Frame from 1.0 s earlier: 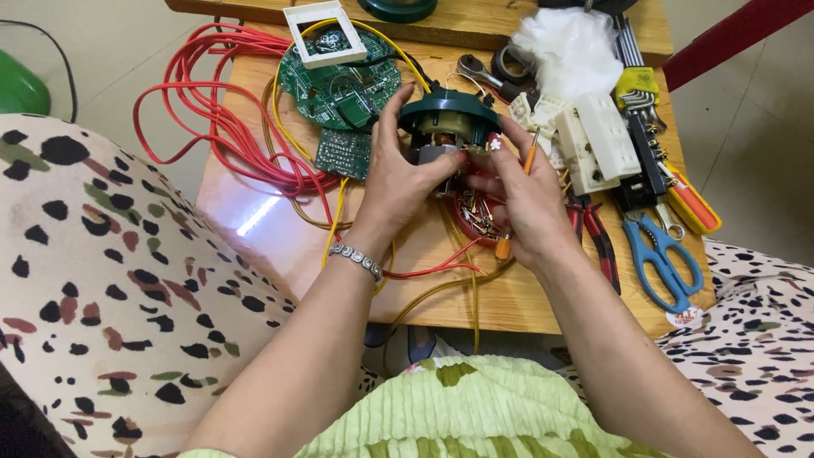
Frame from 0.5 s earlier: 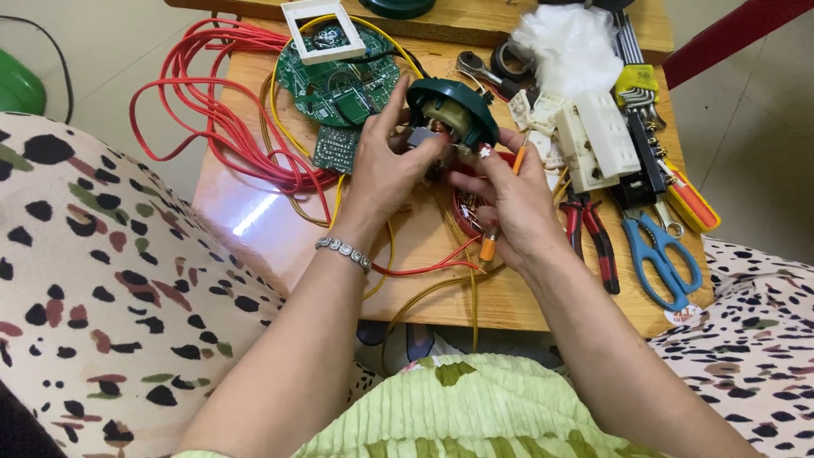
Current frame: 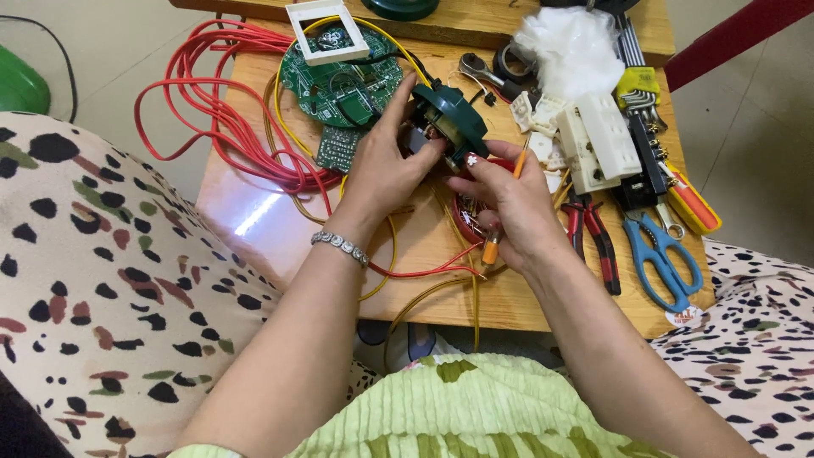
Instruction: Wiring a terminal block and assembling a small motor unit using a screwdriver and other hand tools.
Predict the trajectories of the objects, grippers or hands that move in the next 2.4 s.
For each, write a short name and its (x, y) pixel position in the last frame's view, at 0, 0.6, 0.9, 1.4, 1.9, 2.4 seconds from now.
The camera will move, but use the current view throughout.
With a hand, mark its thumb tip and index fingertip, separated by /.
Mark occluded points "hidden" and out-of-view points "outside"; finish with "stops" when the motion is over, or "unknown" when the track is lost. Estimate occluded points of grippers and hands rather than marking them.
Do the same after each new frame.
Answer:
thin orange screwdriver: (506, 205) (530, 204) (525, 201) (508, 159) (507, 154) (514, 151)
left hand: (438, 148)/(414, 75) (419, 127)/(406, 77) (440, 163)/(422, 80) (440, 147)/(405, 91) (449, 156)/(433, 110) (446, 157)/(433, 109)
right hand: (477, 162)/(490, 146) (503, 168)/(515, 143) (491, 157)/(497, 131) (455, 149)/(483, 110) (463, 138)/(484, 109) (447, 137)/(488, 113)

